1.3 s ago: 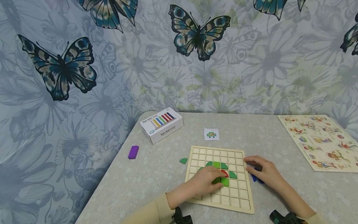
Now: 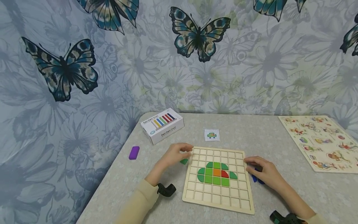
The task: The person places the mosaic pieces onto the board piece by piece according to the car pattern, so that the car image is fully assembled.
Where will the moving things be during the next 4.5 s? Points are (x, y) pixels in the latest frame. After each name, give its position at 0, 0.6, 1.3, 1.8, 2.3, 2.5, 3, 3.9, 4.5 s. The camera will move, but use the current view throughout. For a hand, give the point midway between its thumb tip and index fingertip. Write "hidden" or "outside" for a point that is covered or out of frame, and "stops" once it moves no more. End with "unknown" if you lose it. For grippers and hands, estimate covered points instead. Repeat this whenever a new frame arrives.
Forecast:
dark green quarter-circle tile: (184, 162) (185, 160) (181, 155) (181, 154) (181, 153) (181, 152) (181, 153) (181, 151) (201, 150)
left hand: (189, 150) (184, 158) (176, 152) (180, 153) (179, 152) (178, 152) (176, 151) (176, 150) (197, 150)

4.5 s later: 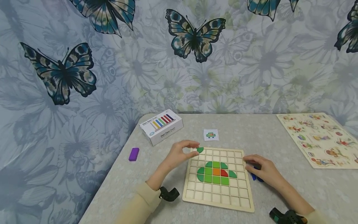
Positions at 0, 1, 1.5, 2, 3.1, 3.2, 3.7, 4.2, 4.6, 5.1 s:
dark green quarter-circle tile: (200, 149) (232, 183) stops
left hand: (195, 149) (229, 182) (230, 182) (230, 181) (230, 181) (230, 181) (189, 146) (185, 154) (187, 156) (187, 157)

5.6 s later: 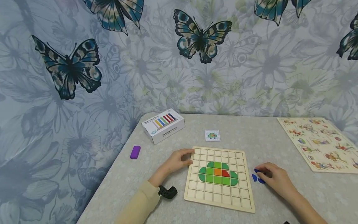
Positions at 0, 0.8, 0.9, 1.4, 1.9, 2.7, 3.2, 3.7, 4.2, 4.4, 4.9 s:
blue semicircle tile: (257, 170) (209, 189) stops
blue semicircle tile: hidden (263, 176) (263, 176) (263, 176) (262, 176) (262, 176) (242, 168) (210, 186) (209, 186) stops
right hand: (252, 171) (203, 189) (202, 190) (201, 190) (238, 166) (255, 174) (237, 169) (203, 188) (202, 187) stops

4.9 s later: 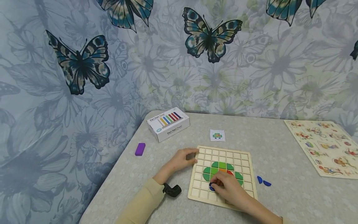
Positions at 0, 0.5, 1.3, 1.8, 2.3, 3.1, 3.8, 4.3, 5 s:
blue semicircle tile: (260, 180) (260, 180) (259, 180) (259, 179) (232, 190) (230, 193) stops
blue semicircle tile: (267, 184) (267, 184) (267, 184) (267, 184) (267, 184) (266, 181) (265, 179) (265, 176) (265, 173)
right hand: (206, 185) (211, 181) (252, 179) (252, 179) (225, 191) (237, 179) (260, 179) (254, 169) (259, 171)

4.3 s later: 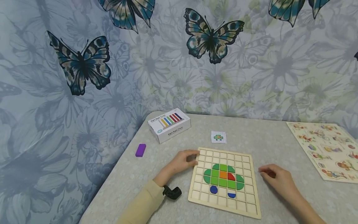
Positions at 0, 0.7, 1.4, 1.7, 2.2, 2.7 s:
blue semicircle tile: (267, 179) (267, 176) (264, 174) (263, 174) (243, 173) (232, 190)
right hand: (255, 171) (260, 173) (258, 172) (258, 172) (238, 174) (226, 190)

